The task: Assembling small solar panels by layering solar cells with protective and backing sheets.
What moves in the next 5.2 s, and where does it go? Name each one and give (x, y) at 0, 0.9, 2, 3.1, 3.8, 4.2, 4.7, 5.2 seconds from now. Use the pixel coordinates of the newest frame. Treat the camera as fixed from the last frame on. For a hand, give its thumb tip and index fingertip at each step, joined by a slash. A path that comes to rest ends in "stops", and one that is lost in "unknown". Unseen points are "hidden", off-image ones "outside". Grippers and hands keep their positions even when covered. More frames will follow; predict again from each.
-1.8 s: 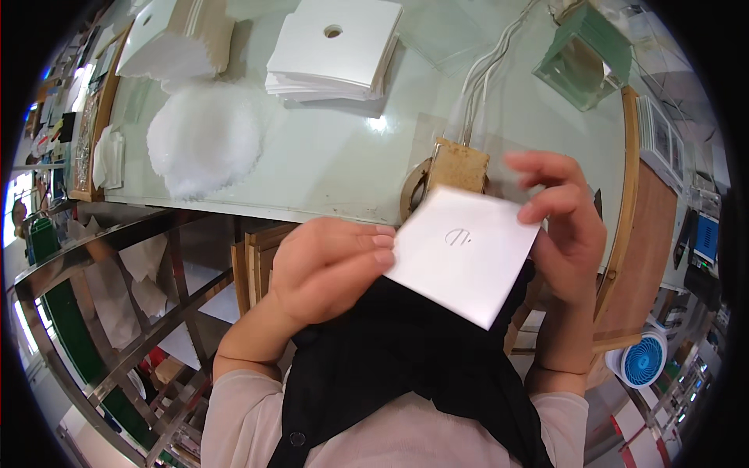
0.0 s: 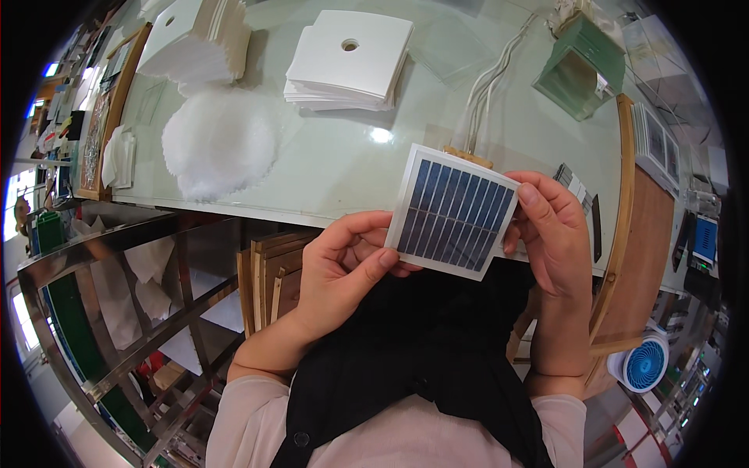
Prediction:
small solar panel with white backing: (452, 212) (445, 237) (453, 224) (454, 218) (448, 220) (449, 219) (447, 221) (454, 224)
right hand: (528, 184)/(501, 177) (524, 208)/(502, 195) (528, 194)/(508, 199) (530, 192)/(509, 197) (520, 196)/(506, 180) (523, 195)/(501, 180) (523, 198)/(501, 168) (532, 194)/(507, 174)

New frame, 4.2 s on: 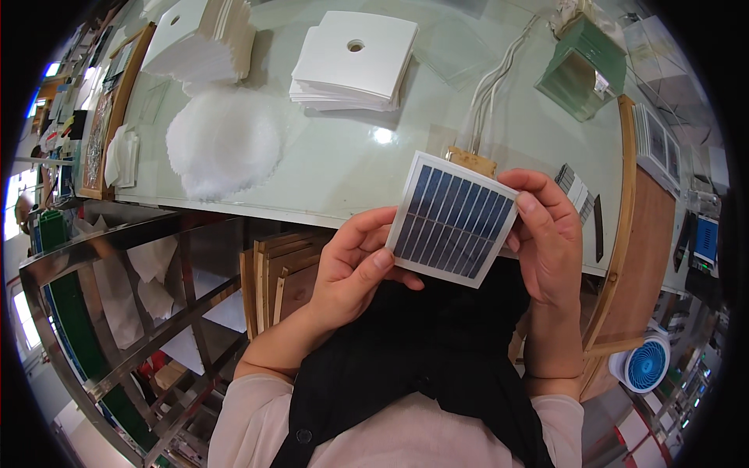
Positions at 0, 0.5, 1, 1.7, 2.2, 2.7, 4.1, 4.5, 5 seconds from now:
small solar panel with white backing: (453, 219) (452, 221) (458, 223) (469, 225) (467, 237) (467, 233) (471, 236) (470, 232) (470, 230)
left hand: (382, 254)/(395, 204) (384, 257)/(397, 212) (390, 254)/(405, 214) (398, 269)/(411, 227) (404, 280)/(416, 241) (398, 276)/(411, 235) (402, 276)/(413, 236) (405, 273)/(414, 234) unknown
right hand: (526, 195)/(504, 180) (526, 198)/(504, 168) (535, 194)/(511, 175) (540, 217)/(513, 198) (524, 228)/(499, 222) (536, 221)/(518, 183) (541, 209)/(521, 200) (534, 226)/(505, 198) (517, 219)/(503, 195)

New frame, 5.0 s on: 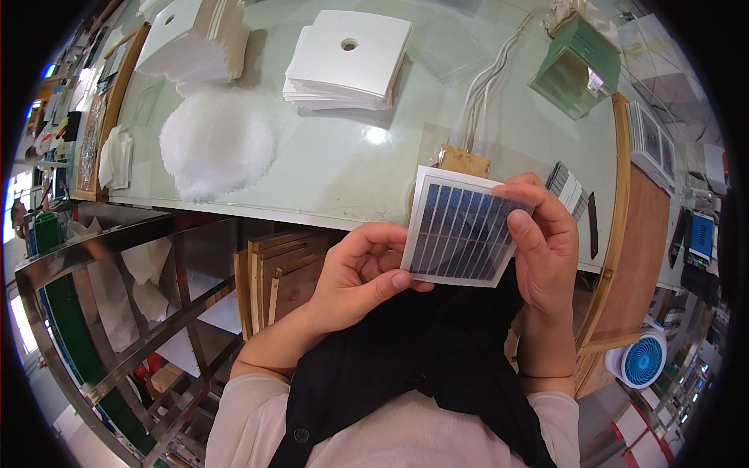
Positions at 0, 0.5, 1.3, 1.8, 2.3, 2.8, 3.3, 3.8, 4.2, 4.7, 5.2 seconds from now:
right hand: (512, 217)/(497, 193) (514, 218)/(498, 199) (521, 215)/(505, 193) (519, 212)/(503, 194) (518, 212)/(503, 194) (518, 211)/(512, 172) (528, 209)/(505, 180) (528, 206)/(506, 183) (526, 205)/(506, 180) (526, 210)/(507, 190) (527, 208)/(523, 176)

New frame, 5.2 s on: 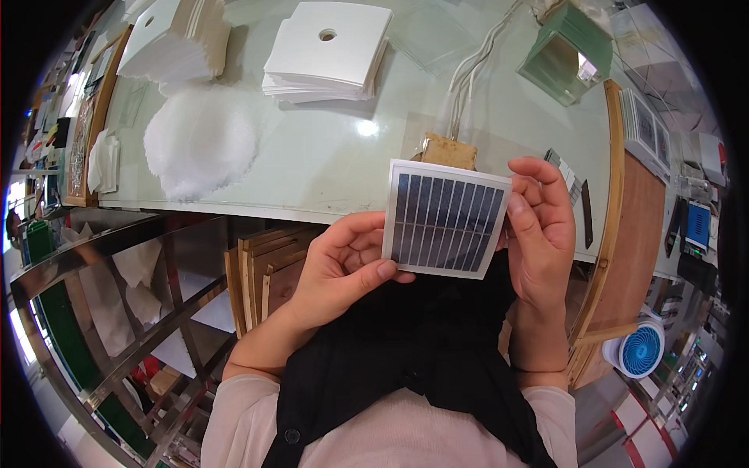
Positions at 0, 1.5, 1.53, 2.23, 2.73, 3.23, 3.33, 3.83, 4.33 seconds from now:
small solar panel with white backing: (445, 220) (443, 221) (443, 220) (441, 215) (439, 206) (447, 211) (445, 215) (443, 215) (474, 221)
left hand: (387, 264)/(394, 215) (392, 265)/(392, 208) (393, 262)/(390, 204) (395, 248)/(395, 217) (394, 246)/(394, 208) (392, 264)/(390, 206) (390, 256)/(396, 219) (386, 248)/(394, 225) (399, 276)/(405, 222)
right hand: (517, 196)/(513, 163) (509, 190)/(501, 175) (505, 189)/(498, 175) (490, 185)/(489, 177) (493, 180)/(490, 171) (484, 239)/(478, 222) (482, 244)/(476, 227) (507, 226)/(476, 222) (529, 244)/(529, 224)

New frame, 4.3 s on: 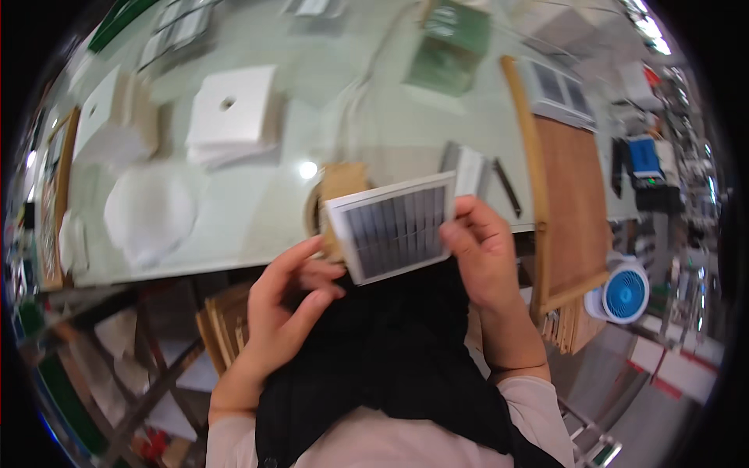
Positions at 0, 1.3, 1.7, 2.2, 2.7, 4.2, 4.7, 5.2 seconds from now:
small solar panel with white backing: (394, 228) (576, 97) stops
clear glass plate: hidden hidden (459, 23) (469, 64) (371, 220) (319, 245) stops
translucent protective film sheet: hidden hidden hidden (142, 210) (205, 228) (648, 376) hidden hidden
left hand: (328, 292)/(321, 244) (272, 264)/(272, 257) (286, 276)/(290, 266) (219, 215)/(212, 204) (187, 205)/(185, 196) (102, 437)/(81, 401) unknown
right hand: (442, 233)/(438, 215) (619, 135)/(616, 131) (475, 63)/(487, 44) (527, 59)/(516, 64) (402, 175)/(397, 167) (691, 312)/(690, 308) unknown

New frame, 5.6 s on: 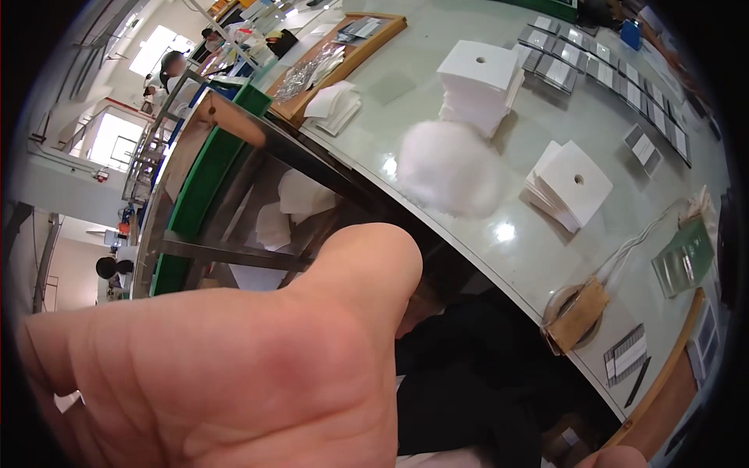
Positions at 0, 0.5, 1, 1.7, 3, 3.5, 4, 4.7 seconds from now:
translucent protective film sheet: hidden hidden hidden hidden hidden (593, 380) (586, 378) (580, 341)
left hand: (112, 381)/(85, 356) (237, 406)/(240, 382) (194, 401)/(179, 375) outside outside (537, 338)/(549, 279) (574, 357)/(587, 326) (550, 356)/(557, 352)

